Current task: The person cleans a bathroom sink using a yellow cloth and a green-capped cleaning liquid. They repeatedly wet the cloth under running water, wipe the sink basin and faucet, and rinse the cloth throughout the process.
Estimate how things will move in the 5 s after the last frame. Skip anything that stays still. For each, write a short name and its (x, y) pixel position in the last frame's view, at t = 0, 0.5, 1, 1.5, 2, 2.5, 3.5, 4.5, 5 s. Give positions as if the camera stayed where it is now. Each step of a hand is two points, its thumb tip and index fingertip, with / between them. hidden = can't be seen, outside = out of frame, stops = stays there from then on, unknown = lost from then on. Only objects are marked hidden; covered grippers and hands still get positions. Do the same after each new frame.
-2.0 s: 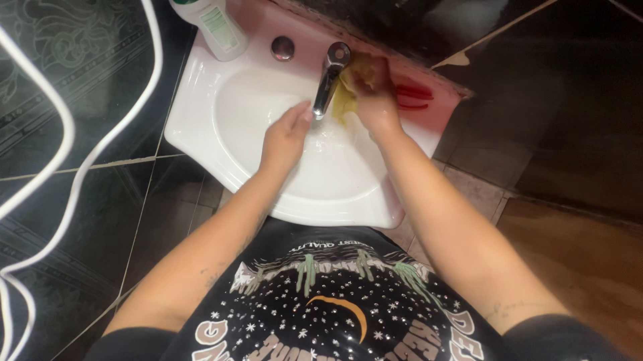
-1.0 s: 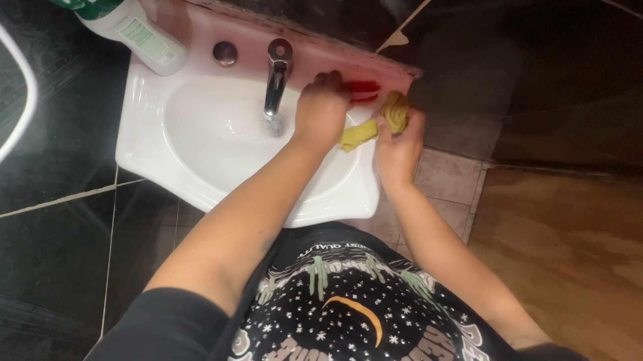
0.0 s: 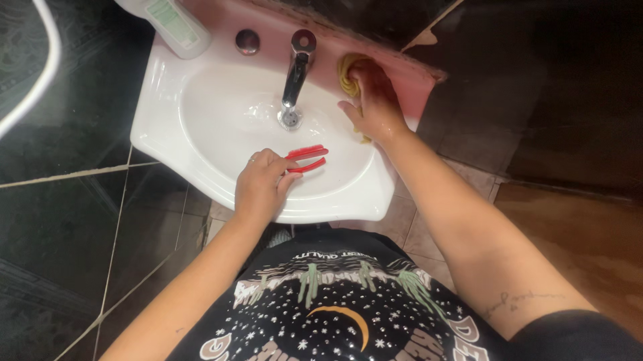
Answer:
yellow cloth: (352, 78) (314, 104) (371, 94) (350, 156) (271, 135) (355, 150) hidden hidden (315, 133)
red nail brush: (306, 158) (300, 165) (279, 169) (274, 169) (268, 171) (262, 168) (396, 118) (405, 84) (405, 84)
chrome faucet handle: (302, 41) (302, 41) (302, 41) (302, 41) (302, 41) (302, 41) (302, 41) (343, 33) (335, 39)
left hand: (298, 176)/(293, 168) (293, 184)/(288, 175) (273, 188)/(268, 179) (267, 188)/(261, 178) (261, 192)/(257, 184) (256, 190)/(251, 181) (375, 127)/(375, 122) (345, 46)/(341, 43) (307, 126)/(314, 99)
right hand: (346, 107)/(353, 76) (335, 120)/(322, 112) (370, 125)/(372, 98) (340, 190)/(339, 167) (264, 158)/(266, 137) (348, 166)/(347, 156) (343, 165)/(341, 151) (317, 115)/(321, 107) (312, 109)/(312, 114)

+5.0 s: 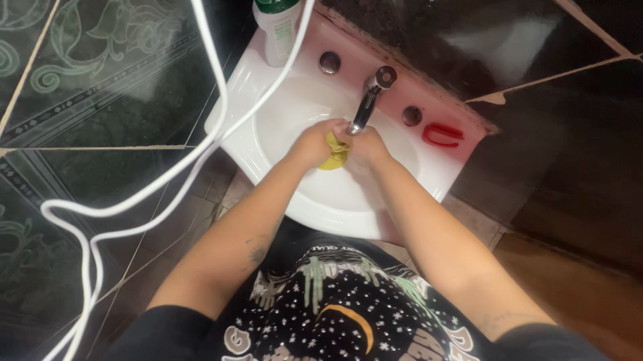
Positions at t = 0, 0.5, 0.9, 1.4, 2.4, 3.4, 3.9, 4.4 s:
yellow cloth: (336, 151) (369, 137) (350, 145) (373, 107) (353, 132) (362, 155) (393, 170) (411, 148)
red nail brush: (442, 135) (442, 135) (442, 135) (442, 135) (442, 135) (442, 135) (442, 135) (413, 123)
chrome faucet handle: (385, 77) (385, 77) (385, 77) (385, 77) (385, 77) (381, 63) (385, 61) (379, 55)
left hand: (330, 144)/(342, 119) (336, 134)/(348, 118) (339, 144)/(349, 124) (339, 137)/(347, 109) (355, 94)/(355, 65) (382, 74)/(391, 70) (375, 88)/(389, 84) (388, 138)/(387, 132)
right hand: (337, 128)/(337, 132) (395, 134)/(394, 133) (350, 143)/(357, 120) (388, 88)/(388, 74) (362, 133)/(354, 121) (376, 146)/(374, 141) (426, 180)/(422, 174) (434, 144)/(449, 141)

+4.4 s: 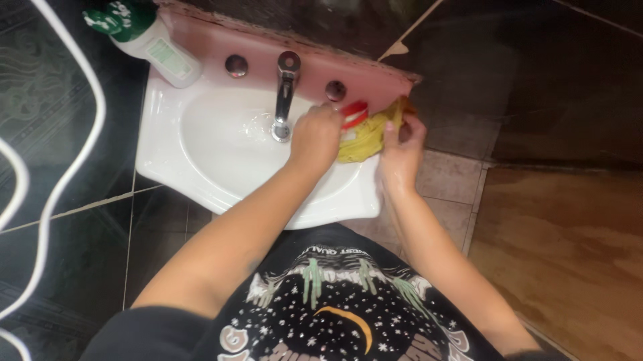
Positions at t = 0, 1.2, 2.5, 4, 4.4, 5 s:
yellow cloth: (369, 134) (325, 118) (338, 188) (223, 176) (184, 130) (199, 60)
red nail brush: (353, 114) (282, 179) (366, 93) (353, 89) stops
white bottle with green cap: (156, 46) (156, 46) (156, 46) (208, 45) (161, 42) (108, 85)
left hand: (341, 131)/(338, 126) (282, 202)/(274, 195) (349, 105)/(351, 101) (223, 41)/(195, 24) (178, 39)/(145, 23) (140, 93)/(95, 73)
right hand: (388, 125)/(403, 117) (340, 115)/(325, 104) (340, 201)/(333, 176) (236, 217)/(201, 190) (194, 195)/(172, 138) (188, 106)/(202, 47)

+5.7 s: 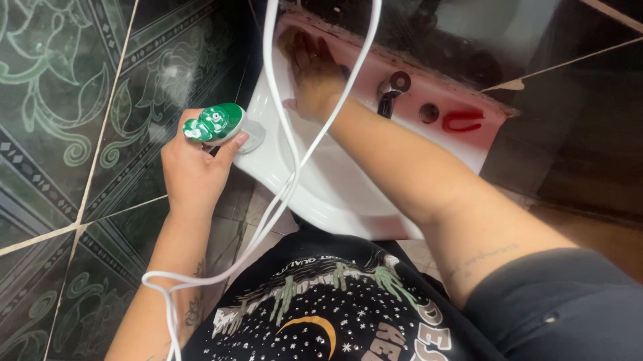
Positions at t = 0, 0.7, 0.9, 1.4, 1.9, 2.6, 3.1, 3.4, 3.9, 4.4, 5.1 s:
yellow cloth: (291, 42) (337, 104) (350, 102) (381, 170) (394, 127) (382, 136) (349, 145) (376, 169) (324, 185) (381, 184) (357, 165)
red nail brush: (462, 121) (462, 121) (462, 121) (462, 121) (467, 115) (485, 184) stops
white bottle with green cap: (227, 127) (232, 126) (241, 118) (263, 80) (270, 64) (274, 67) (319, 112) stops
left hand: (245, 135)/(219, 122) (251, 133)/(225, 118) (259, 127)/(234, 111) (279, 86)/(253, 72) (284, 72)/(256, 49) (287, 75)/(251, 44) (296, 169)/(271, 143) (304, 199)/(283, 179) (316, 223)/(300, 205) (371, 177)/(363, 164) (359, 137)/(357, 118)
right hand: (287, 104)/(290, 47) (347, 110)/(347, 76) (339, 129)/(346, 106) (388, 178)/(401, 153) (405, 133)/(406, 105) (384, 136)/(388, 120) (375, 146)/(378, 132) (394, 164)/(387, 153) (336, 193)/(336, 184) (389, 168)/(369, 175) (350, 190)/(350, 185)

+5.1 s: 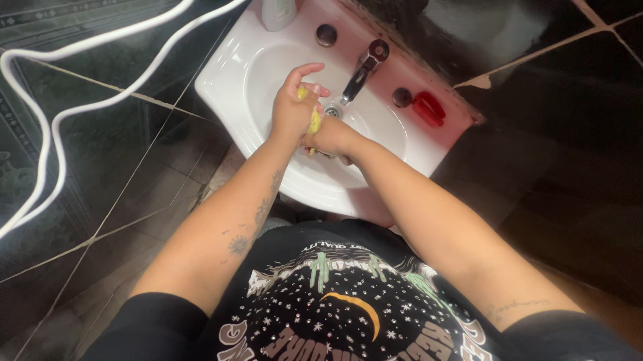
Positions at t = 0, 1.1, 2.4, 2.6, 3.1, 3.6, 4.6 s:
yellow cloth: (312, 118) (322, 135) (297, 158) (325, 160) (417, 148) (369, 180) (268, 157)
left hand: (319, 87)/(321, 67) (303, 139)/(308, 123) (272, 113)/(315, 115) (303, 114)/(338, 126) (222, 135)/(246, 134) (164, 174)/(195, 175) (145, 211)/(182, 204)
right hand: (300, 144)/(302, 140) (335, 131)/(330, 122) (377, 131)/(329, 124) (388, 144)/(346, 131) (406, 166)/(409, 142) (340, 209)/(342, 169) (261, 170)/(239, 137)

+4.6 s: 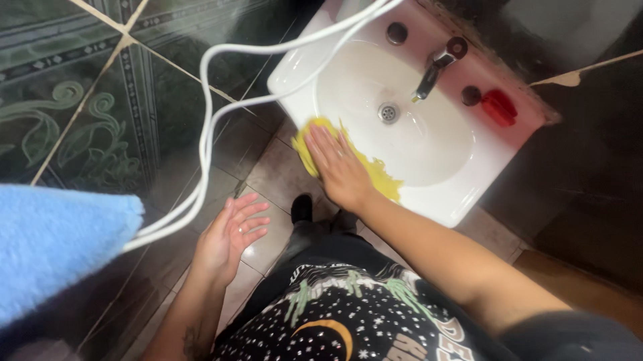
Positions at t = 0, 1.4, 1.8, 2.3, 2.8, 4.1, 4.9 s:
yellow cloth: (337, 155) (294, 130) (304, 39) (346, 18) (393, 42) (449, 164) (458, 118)
red nail brush: (498, 107) (498, 107) (498, 107) (498, 107) (498, 107) (498, 107) (368, 129)
left hand: (228, 200)/(256, 196) outside (273, 3)/outside (283, 44)/(259, 20) (307, 39)/(290, 17) (402, 97)/(402, 73) (356, 148)/(355, 132)
right hand: (328, 169)/(311, 135) (288, 165)/(277, 126) (290, 61)/(309, 11) (341, 55)/(356, 6) (382, 66)/(396, 52) (456, 153)/(468, 150) (437, 120)/(459, 102)

